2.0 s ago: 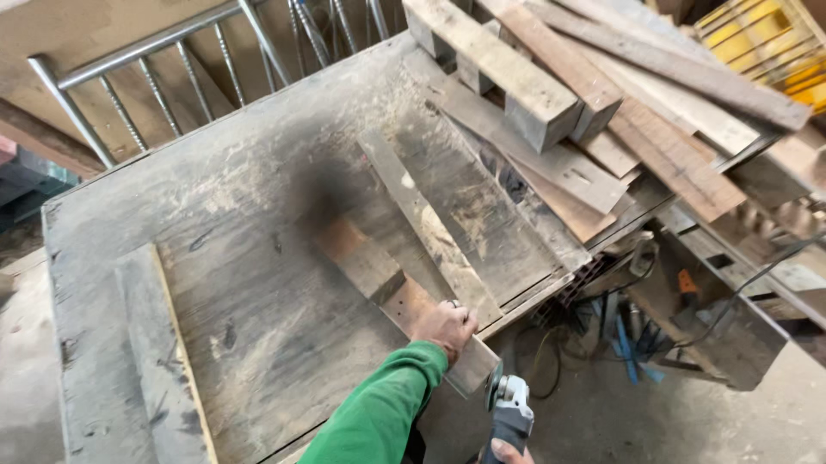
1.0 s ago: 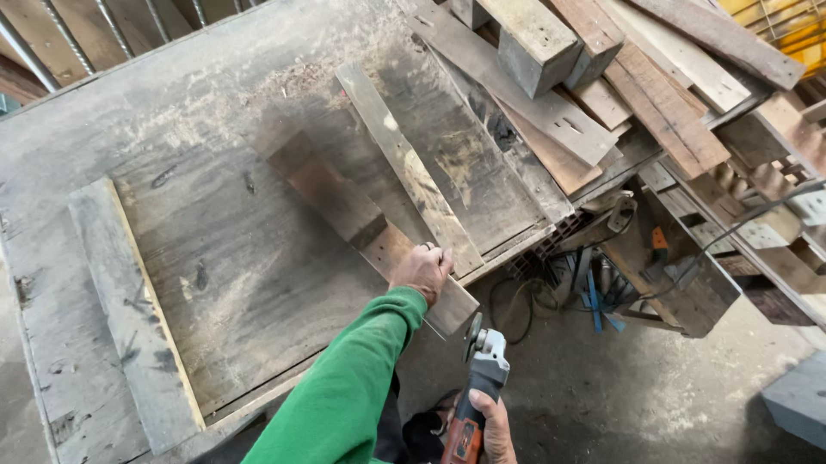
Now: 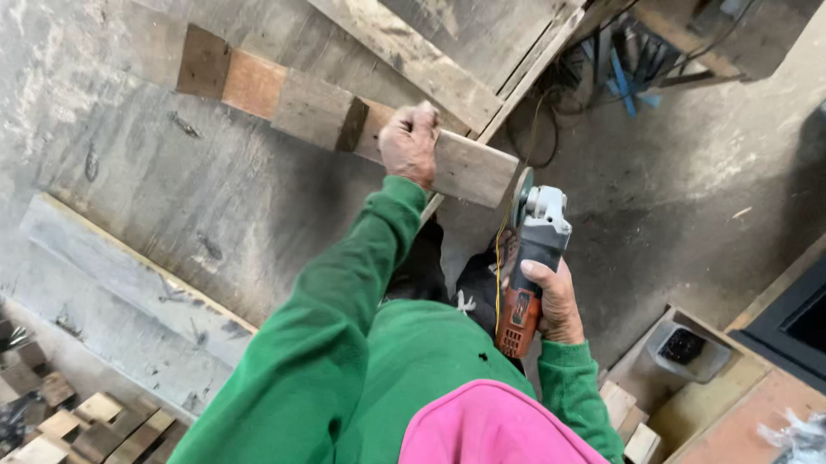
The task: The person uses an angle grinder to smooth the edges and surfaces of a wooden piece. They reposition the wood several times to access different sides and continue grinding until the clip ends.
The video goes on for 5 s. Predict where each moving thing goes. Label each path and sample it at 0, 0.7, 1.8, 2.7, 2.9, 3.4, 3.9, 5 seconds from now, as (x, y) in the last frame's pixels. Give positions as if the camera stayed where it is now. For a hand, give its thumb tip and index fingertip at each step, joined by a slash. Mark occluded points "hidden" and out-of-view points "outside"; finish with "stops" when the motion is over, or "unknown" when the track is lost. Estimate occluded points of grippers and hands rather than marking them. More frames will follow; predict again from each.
wooden plank with three blocks: (329, 119) (334, 115) (339, 107) (390, 112) (387, 110) (389, 109) (389, 118) (382, 125)
orange and black angle grinder: (533, 264) (514, 268) (560, 268) (558, 266) (554, 265) (556, 259) (548, 269) (543, 270)
left hand: (427, 106)/(433, 121) (352, 166)/(344, 73) (311, 75)/(235, 44) (526, 98)/(508, 120) (525, 97)/(510, 119) (524, 95)/(508, 119) (509, 121)/(493, 143) (514, 118)/(499, 137)
right hand: (528, 265)/(517, 247) (507, 269)/(495, 259) (558, 264)/(550, 257) (556, 262)/(543, 250) (552, 261)/(540, 248) (553, 256)/(542, 242) (541, 276)/(533, 257) (542, 267)/(534, 255)

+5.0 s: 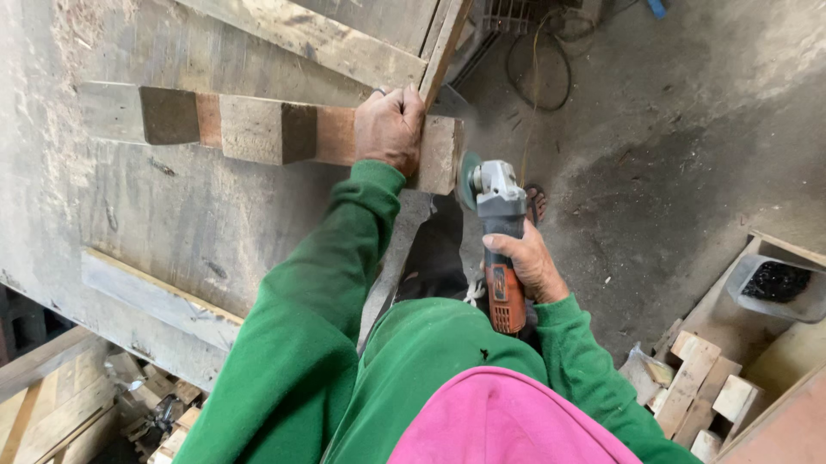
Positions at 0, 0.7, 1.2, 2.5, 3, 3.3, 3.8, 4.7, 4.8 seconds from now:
orange and black angle grinder: (501, 240) (503, 224) (506, 230) (502, 247) (501, 245) (502, 235) (499, 215) (503, 207) (502, 215)
right hand: (492, 238)/(494, 224) (495, 223)/(490, 223) (499, 220)/(493, 218) (491, 249)/(491, 233) (486, 252)/(488, 227) (486, 241)/(488, 219) (488, 224)/(489, 204) (492, 218)/(490, 201) (493, 216)/(492, 196)

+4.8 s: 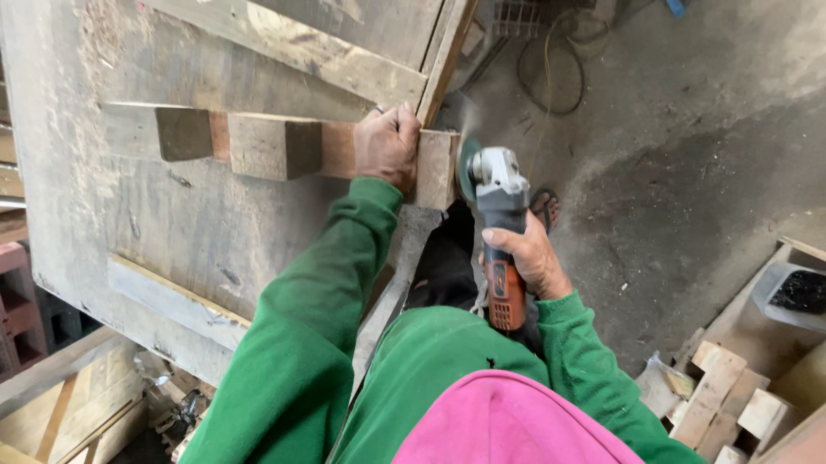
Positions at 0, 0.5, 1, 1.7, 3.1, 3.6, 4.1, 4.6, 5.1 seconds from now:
orange and black angle grinder: (501, 229) (507, 225) (509, 220) (506, 214) (505, 238) (500, 254) (504, 251) (506, 247) (506, 266)
right hand: (490, 231)/(492, 210) (499, 227)/(495, 217) (500, 222)/(498, 214) (494, 218)/(498, 201) (491, 237)/(492, 222) (485, 266)/(488, 242) (491, 259)/(493, 235) (492, 258)/(496, 233) (495, 272)/(495, 247)

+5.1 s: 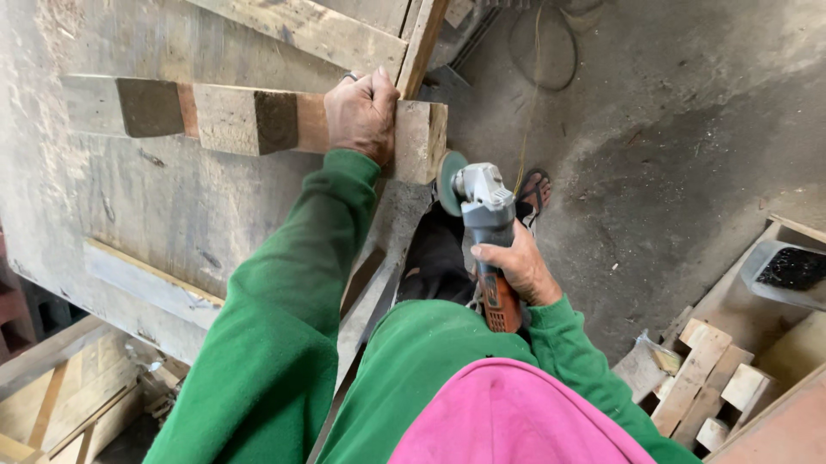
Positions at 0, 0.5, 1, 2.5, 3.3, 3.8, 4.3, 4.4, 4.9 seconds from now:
orange and black angle grinder: (489, 241) (492, 196) (494, 210) (489, 235) (486, 235) (489, 215) (484, 188) (490, 188) (496, 222)
right hand: (477, 247)/(478, 221) (483, 199)/(480, 197) (485, 201)/(480, 200) (481, 233)/(478, 228) (471, 241)/(477, 219) (476, 224)/(481, 200) (468, 203)/(475, 181) (472, 196)/(478, 173) (483, 222)/(485, 206)

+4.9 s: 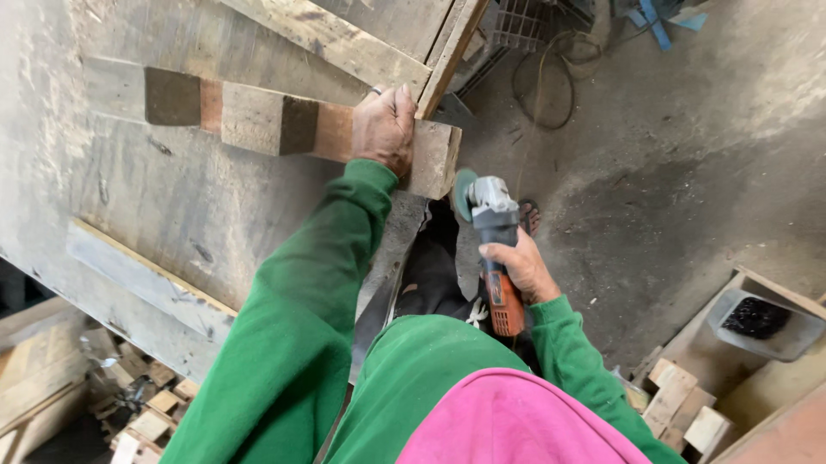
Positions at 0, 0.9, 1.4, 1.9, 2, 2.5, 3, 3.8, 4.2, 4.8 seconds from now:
wooden plank with three blocks: (276, 122) (258, 145) (258, 145) (270, 129) (277, 130) (283, 175) (274, 184) (197, 123) (190, 69) (166, 34)
orange and black angle grinder: (497, 247) (610, 237) (522, 244) (489, 193) (479, 192) (498, 160) (407, 170) (444, 174) (432, 167) (420, 164)
left hand: (406, 89)/(407, 106) (583, 323)/(570, 240) (517, 330)/(488, 249) (293, 113)/(234, 80) (298, 118)/(252, 93) (309, 209)/(243, 190) (286, 230)/(247, 158) (215, 182)/(144, 85) (151, 29)/(135, 35) (208, 49)/(141, 28)
right hand: (486, 246)/(487, 232) (659, 192)/(625, 179) (580, 188)/(561, 164) (534, 175)/(522, 164) (524, 175)/(515, 162) (527, 115)/(516, 140) (459, 165)/(459, 156) (499, 182)/(492, 174) (487, 169)/(481, 163) (476, 163)/(476, 150)

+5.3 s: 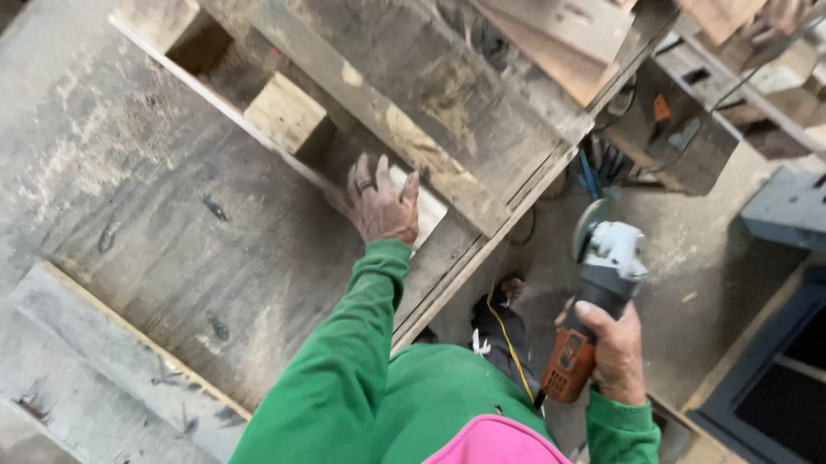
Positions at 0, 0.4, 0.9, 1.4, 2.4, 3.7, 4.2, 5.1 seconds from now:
wooden plank with three blocks: (281, 120) (293, 129) (290, 119) (291, 117) (350, 182) outside outside outside
orange and black angle grinder: (596, 307) (584, 233) (484, 93) (470, 91) (471, 104) stops
black power cord with plug: (736, 88) (736, 88) (736, 88) (736, 88) (736, 88) (736, 88) (736, 88) outside
left hand: (416, 173)/(380, 155) (415, 176)/(385, 168) (413, 168)/(384, 169) (403, 162)/(363, 158) (392, 231)/(391, 240) outside (805, 105)/(788, 110) (740, 57)/(750, 48)
right hand: (583, 304)/(582, 290) (570, 247)/(571, 216) (476, 113)/(489, 82) (471, 121)/(482, 79) (627, 229)/(604, 202) outside outside outside

